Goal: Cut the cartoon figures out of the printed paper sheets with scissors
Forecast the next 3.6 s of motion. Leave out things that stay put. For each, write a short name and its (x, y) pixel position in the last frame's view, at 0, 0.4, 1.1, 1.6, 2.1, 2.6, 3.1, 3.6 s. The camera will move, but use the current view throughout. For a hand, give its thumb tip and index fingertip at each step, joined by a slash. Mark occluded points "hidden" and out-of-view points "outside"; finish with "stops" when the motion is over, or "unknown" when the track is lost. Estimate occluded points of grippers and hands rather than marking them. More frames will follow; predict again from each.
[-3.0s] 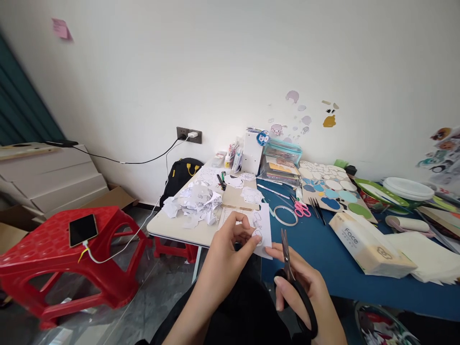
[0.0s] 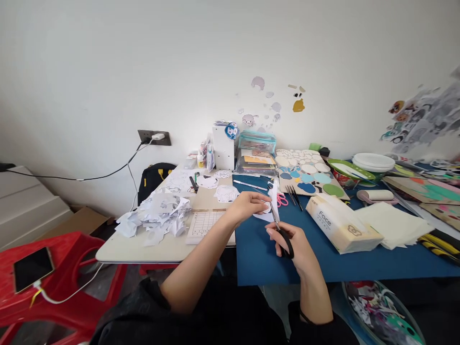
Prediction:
black-handled scissors: (280, 231) (279, 235) (284, 232) (286, 259) (298, 314) (273, 298) stops
printed white paper sheet: (267, 212) (279, 216) (282, 216) (285, 215) (257, 272) (256, 245) (252, 248) (256, 251)
small cut-out paper figure: (273, 193) (223, 185) (229, 193) hidden hidden hidden hidden hidden
left hand: (271, 207)/(274, 204) (231, 183)/(230, 182) (222, 187)/(221, 188) (238, 217)/(242, 217) (259, 246)/(271, 246) (247, 233)/(253, 222) (246, 240)/(250, 227) (251, 250)/(257, 236)
right hand: (267, 227)/(267, 232) (266, 227)/(265, 232) (272, 224)/(272, 221) (272, 246)/(278, 224) (275, 316)/(269, 294) (251, 311)/(250, 297) (251, 300)/(250, 295) (251, 299)/(249, 296)

